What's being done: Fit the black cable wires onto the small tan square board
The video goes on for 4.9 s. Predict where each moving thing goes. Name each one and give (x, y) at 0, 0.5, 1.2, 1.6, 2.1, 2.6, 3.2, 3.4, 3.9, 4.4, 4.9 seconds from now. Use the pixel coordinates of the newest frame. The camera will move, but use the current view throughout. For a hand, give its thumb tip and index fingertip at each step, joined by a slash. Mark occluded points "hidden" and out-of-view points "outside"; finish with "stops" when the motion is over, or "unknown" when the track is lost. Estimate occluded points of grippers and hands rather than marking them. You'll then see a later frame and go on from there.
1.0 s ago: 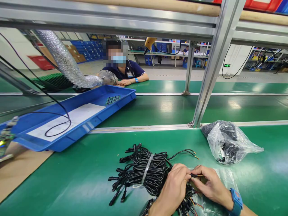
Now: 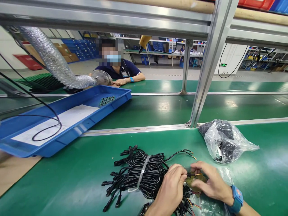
left hand: (182, 174)/(186, 180) (182, 175)/(183, 185) (186, 182)/(191, 184) (180, 163)/(183, 153) (182, 168)/(188, 167) (182, 176)/(185, 184) (184, 174)/(184, 181) (184, 175)/(185, 182) (185, 177)/(185, 183) (187, 174)/(184, 185) (188, 172)/(189, 175)
right hand: (192, 180)/(190, 169) (216, 151)/(215, 151) (221, 152)/(217, 148) (222, 154)/(216, 149) (221, 147)/(218, 147) (202, 174)/(201, 179) (199, 177)/(198, 183) (202, 170)/(200, 175) (200, 166)/(199, 168) (199, 167)/(198, 168) (203, 161)/(200, 157)

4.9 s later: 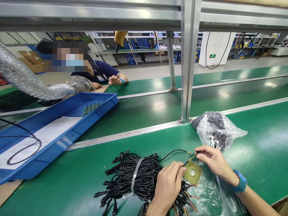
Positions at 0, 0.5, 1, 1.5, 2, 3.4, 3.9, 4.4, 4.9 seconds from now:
small black cable sleeve: (198, 154) (195, 156) (195, 157) (191, 164) (187, 171) (185, 168) (184, 170) (185, 171) hidden
left hand: (182, 167)/(184, 170) (183, 168)/(185, 170) (183, 169)/(186, 171) (183, 169)/(185, 169) (181, 171)/(184, 180) (180, 170)/(182, 176) (178, 169)/(180, 178) (178, 170)/(180, 179) (181, 175)/(179, 188)
right hand: (196, 155)/(194, 151) (195, 157)/(191, 154) (194, 159)/(191, 155) (191, 166)/(188, 163) (188, 174)/(185, 176) (188, 172)/(186, 171) (183, 174)/(182, 175) (184, 175)/(183, 175) (208, 142)/(209, 153)

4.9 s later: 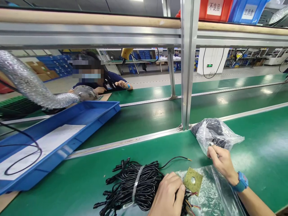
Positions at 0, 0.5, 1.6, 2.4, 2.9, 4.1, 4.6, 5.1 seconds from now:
left hand: (182, 183)/(180, 196) (180, 172)/(183, 168) (179, 181)/(184, 187) (175, 181)/(181, 185) (180, 180)/(182, 186) (182, 175)/(183, 181) stops
right hand: (207, 148)/(209, 159) (212, 156)/(211, 160) (192, 184)/(190, 185) (191, 182)/(189, 183) (193, 176)/(192, 179) (194, 164)/(192, 165) (194, 166)/(192, 167) (194, 168)/(192, 167)

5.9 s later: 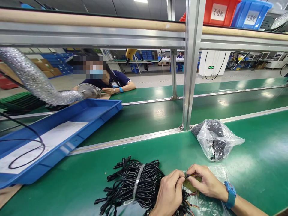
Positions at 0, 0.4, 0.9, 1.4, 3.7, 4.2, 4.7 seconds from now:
left hand: (181, 176)/(183, 185) (180, 176)/(182, 185) (180, 175)/(182, 183) (179, 175)/(179, 185) (175, 177)/(179, 178) (174, 187)/(178, 195) (173, 190)/(173, 193)

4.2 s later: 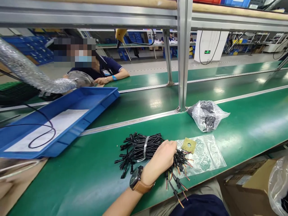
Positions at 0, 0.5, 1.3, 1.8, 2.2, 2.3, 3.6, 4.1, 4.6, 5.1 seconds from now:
bundle of black cables: (147, 148) (147, 149) (146, 149) (144, 152) (139, 158) (139, 160) (147, 153) stops
left hand: (173, 149)/(176, 153) (172, 151)/(173, 154) (160, 168)/(171, 152) (162, 163)/(164, 163) (145, 170)/(152, 168) (143, 171)/(150, 170) (179, 157)/(179, 158) (178, 157)/(181, 159) (176, 152)/(180, 153) (177, 151)/(182, 153)

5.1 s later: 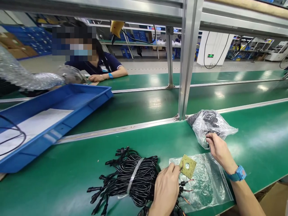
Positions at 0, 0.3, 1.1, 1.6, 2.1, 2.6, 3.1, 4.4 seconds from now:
small tan square board: (188, 166) (186, 167) (187, 167) (185, 167) (182, 167) (185, 170) (183, 171) (188, 173)
left hand: (173, 172)/(178, 174) (173, 172)/(177, 175) (170, 175)/(176, 176) (168, 177)/(175, 176) (169, 176)/(176, 175) (168, 176)/(175, 176) (169, 176)/(176, 176) (182, 166)/(183, 172)
right hand: (206, 140)/(204, 139) (186, 166)/(183, 166) (191, 155)/(191, 160) (188, 162)/(189, 167) (182, 175)/(182, 177) (187, 168)/(184, 170) (185, 174)/(184, 177) (185, 165)/(183, 164)

